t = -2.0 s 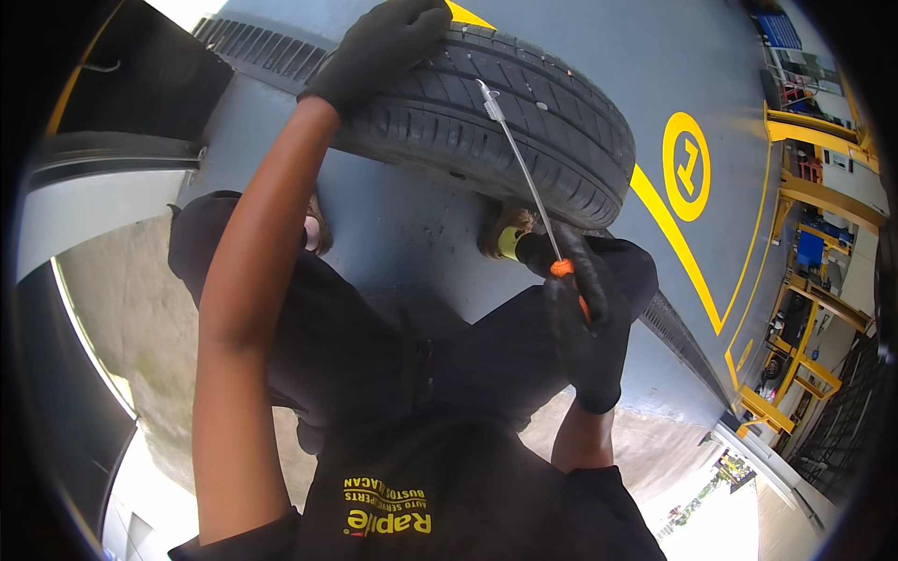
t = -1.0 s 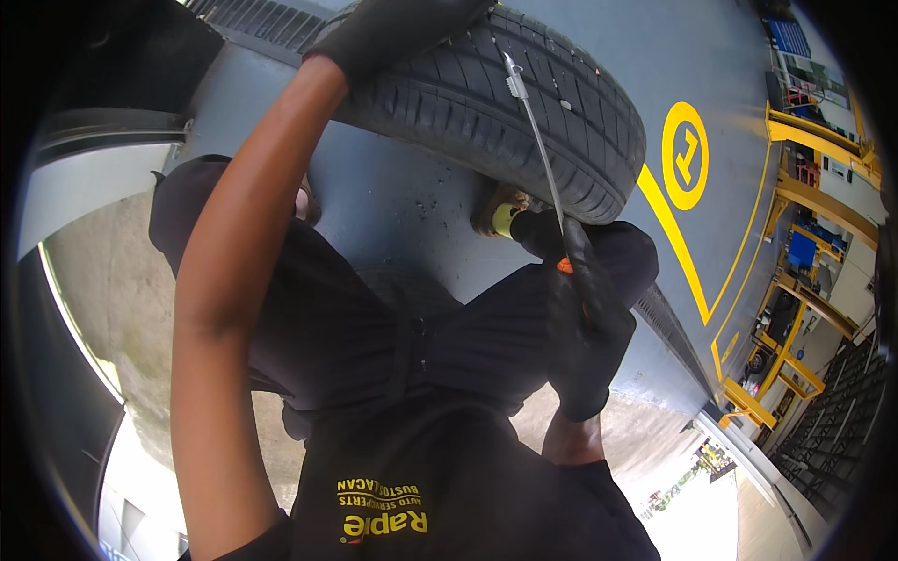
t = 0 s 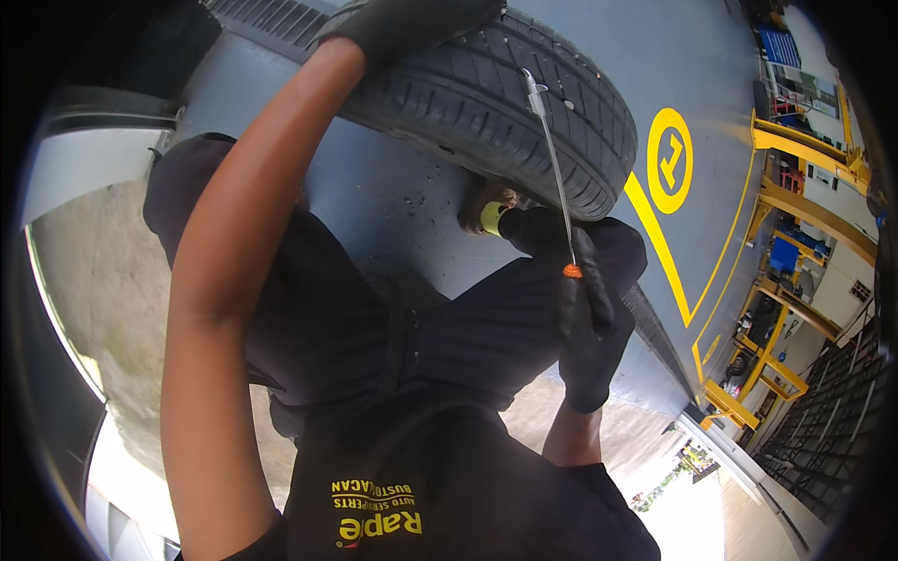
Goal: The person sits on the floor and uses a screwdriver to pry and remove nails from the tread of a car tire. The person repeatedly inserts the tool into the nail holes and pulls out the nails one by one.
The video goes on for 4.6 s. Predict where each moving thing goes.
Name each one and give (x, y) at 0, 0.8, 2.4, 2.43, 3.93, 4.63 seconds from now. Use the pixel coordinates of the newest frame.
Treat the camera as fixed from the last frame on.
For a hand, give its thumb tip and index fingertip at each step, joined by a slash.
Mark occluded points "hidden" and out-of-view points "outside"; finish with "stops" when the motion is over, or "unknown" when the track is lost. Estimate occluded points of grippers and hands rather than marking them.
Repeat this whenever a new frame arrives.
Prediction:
orange and black handled tire pick: (572, 258) (578, 227) (587, 252) (588, 253) (558, 235) (537, 202)
black car tire: (480, 98) (483, 85) (498, 93) (499, 94) (491, 87) (488, 82)
left hand: outside outside outside/(511, 3) outside/(512, 3) outside outside
right hand: (570, 282)/(580, 243) (565, 250)/(571, 214) (583, 273)/(586, 241) (582, 273)/(586, 240) (552, 257)/(563, 210) (527, 218)/(536, 176)

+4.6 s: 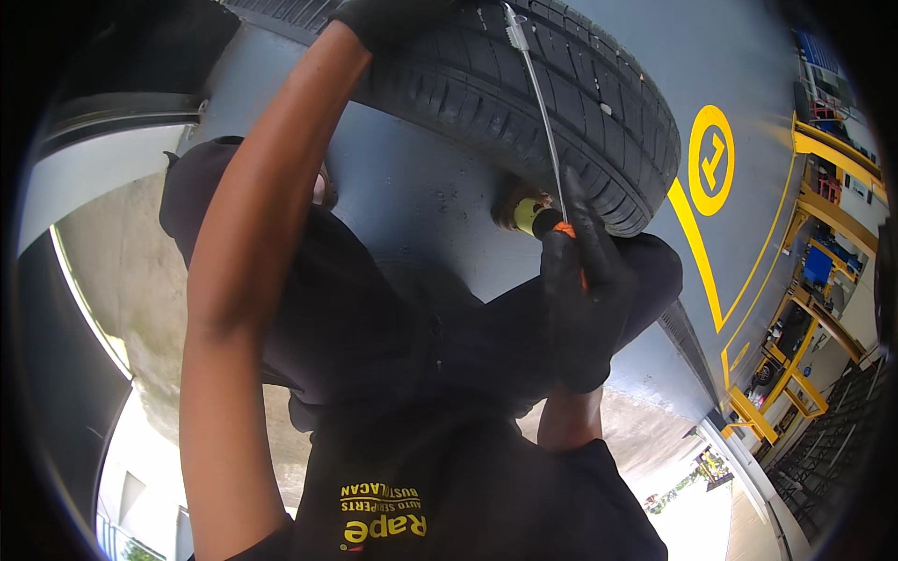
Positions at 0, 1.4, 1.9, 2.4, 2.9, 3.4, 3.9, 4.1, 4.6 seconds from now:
orange and black handled tire pick: (564, 219) (601, 259) (622, 273) (596, 228) (603, 262) (607, 276) (610, 281) (596, 276) (587, 226)
black car tire: (512, 81) (525, 89) (535, 96) (521, 90) (523, 88) (528, 93) (529, 97) (528, 98) (511, 90)
left hand: outside outside outside outside/(562, 1) outside/(571, 1) outside/(593, 12) outside/(590, 7) outside outside
right hand: (552, 235)/(564, 189) (599, 276)/(604, 240) (612, 299)/(622, 261) (585, 255)/(599, 214) (594, 286)/(607, 244) (599, 303)/(609, 258) (602, 305)/(616, 261) (590, 311)/(600, 272) (606, 243)/(605, 209)

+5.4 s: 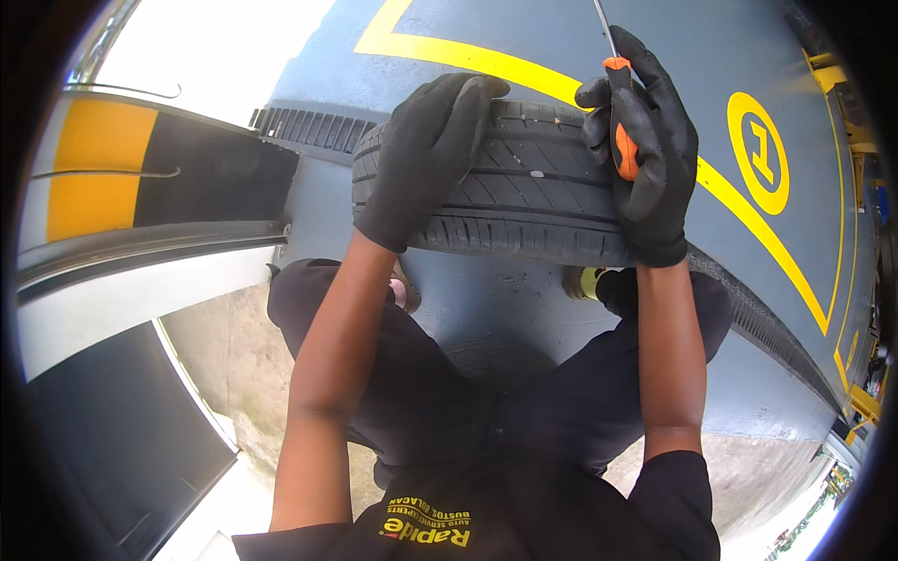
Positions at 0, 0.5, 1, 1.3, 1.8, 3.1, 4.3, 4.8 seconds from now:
orange and black handled tire pick: (615, 56) (598, 200) (584, 293) (602, 292) (625, 286) (625, 313) (624, 327) (560, 323)
black car tire: (516, 180) (488, 172) (488, 157) (492, 161) (496, 168) (489, 172) (490, 173) (480, 176)
left hand: (477, 89)/(487, 87) (421, 82)/(422, 97) (443, 74)/(437, 74) (461, 68)/(459, 73) (465, 68)/(468, 79) (457, 65)/(451, 70) (450, 61)/(450, 63) (427, 65)/(426, 32)
right hand: (629, 96)/(609, 44) (620, 236)/(601, 167) (596, 325)/(589, 266) (624, 318)/(614, 262) (635, 317)/(630, 284) (629, 334)/(628, 296) (630, 347)/(626, 304) (566, 336)/(560, 308)

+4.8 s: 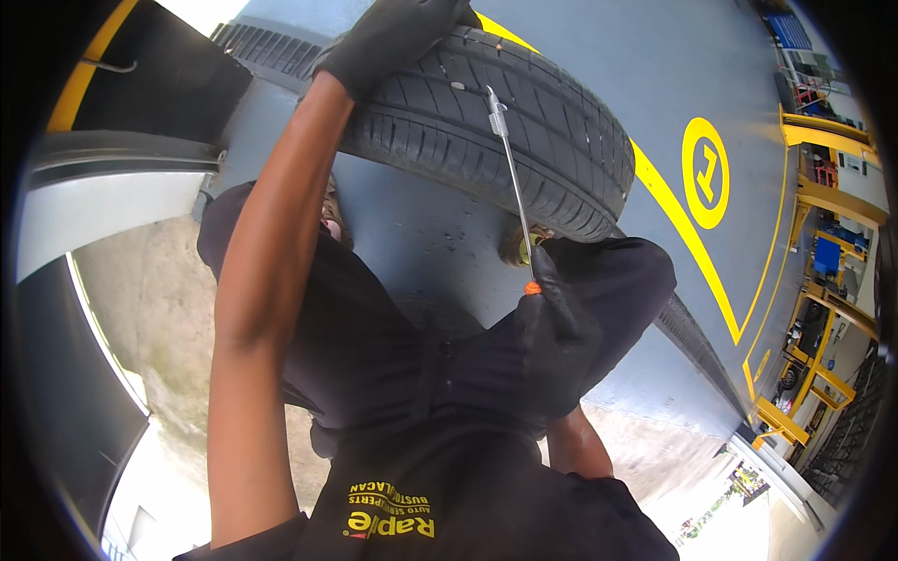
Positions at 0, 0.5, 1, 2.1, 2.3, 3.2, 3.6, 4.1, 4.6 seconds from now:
orange and black handled tire pick: (533, 276) (585, 271) (557, 290) (519, 262) (532, 212) (560, 293) (575, 281) (568, 299) (553, 286)
black car tire: (474, 119) (474, 122) (477, 124) (475, 115) (479, 119) (490, 121) (488, 129) (495, 133) (490, 127)
left hand: (463, 0)/outside outside (463, 5)/outside (453, 3)/outside (453, 13)/outside outside/(492, 0) outside/(493, 16) outside/(489, 32) outside/(489, 17)
right hand: (538, 290)/(535, 262) (591, 285)/(582, 248) (564, 309)/(561, 269) (525, 280)/(522, 243) (541, 242)/(518, 203) (559, 314)/(560, 279) (574, 303)/(572, 262) (570, 321)/(570, 286) (553, 305)/(555, 268)

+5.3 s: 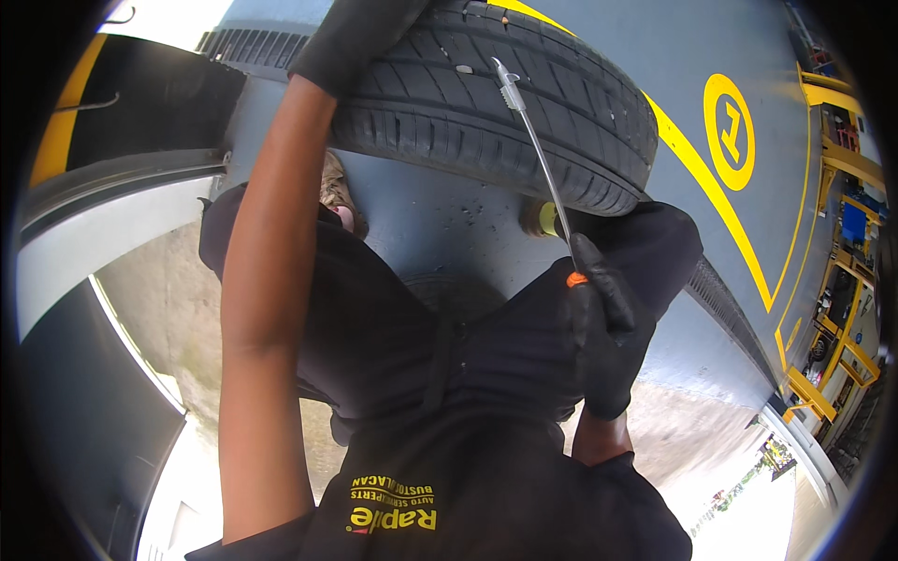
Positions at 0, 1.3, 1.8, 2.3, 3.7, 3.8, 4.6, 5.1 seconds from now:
orange and black handled tire pick: (574, 268) (629, 158) (627, 26) (620, 20) (551, 256) (552, 255) (565, 285) (557, 272)
black car tire: (488, 95) (475, 87) (466, 73) (481, 103) (479, 143) (480, 142) (459, 136) (458, 133)
left hand: outside outside outside outside outside/(424, 13) outside/(424, 14) (430, 6)/(413, 13) outside/(417, 5)
right hand: (580, 289)/(581, 248) (654, 182)/(645, 111) (714, 74)/(669, 28) (665, 23)/outside (541, 279)/(546, 243) (543, 280)/(548, 243) (558, 313)/(562, 277) (552, 293)/(559, 254)

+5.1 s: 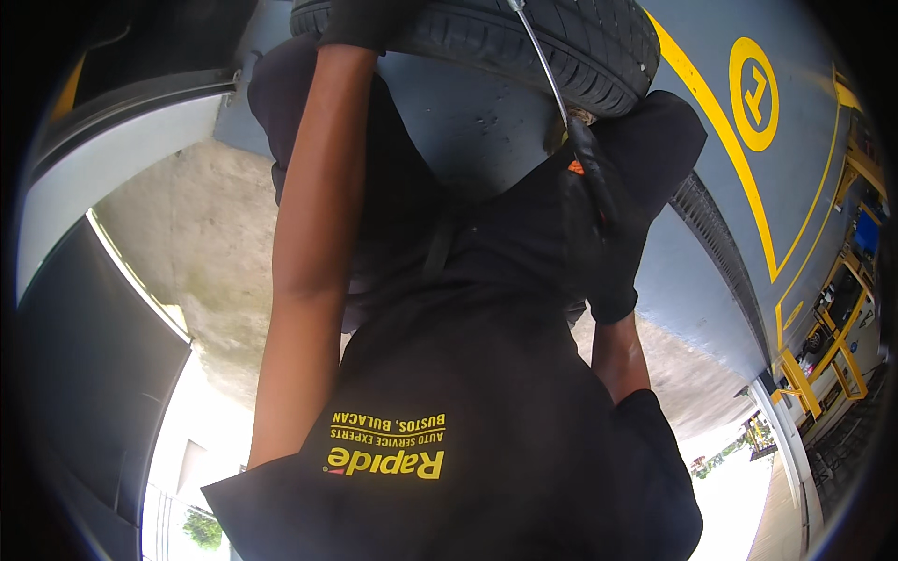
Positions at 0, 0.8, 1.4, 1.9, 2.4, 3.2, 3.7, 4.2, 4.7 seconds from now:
orange and black handled tire pick: (575, 157) (572, 188) (569, 155) (559, 145) (572, 173) (576, 185) (588, 159) (579, 151) (585, 181)
right hand: (570, 178)/(577, 140) (570, 212)/(573, 180) (563, 177)/(572, 143) (556, 181)/(555, 156) (569, 202)/(574, 165) (565, 217)/(572, 183) (582, 182)/(596, 143) (575, 174)/(584, 139) (578, 205)/(587, 174)

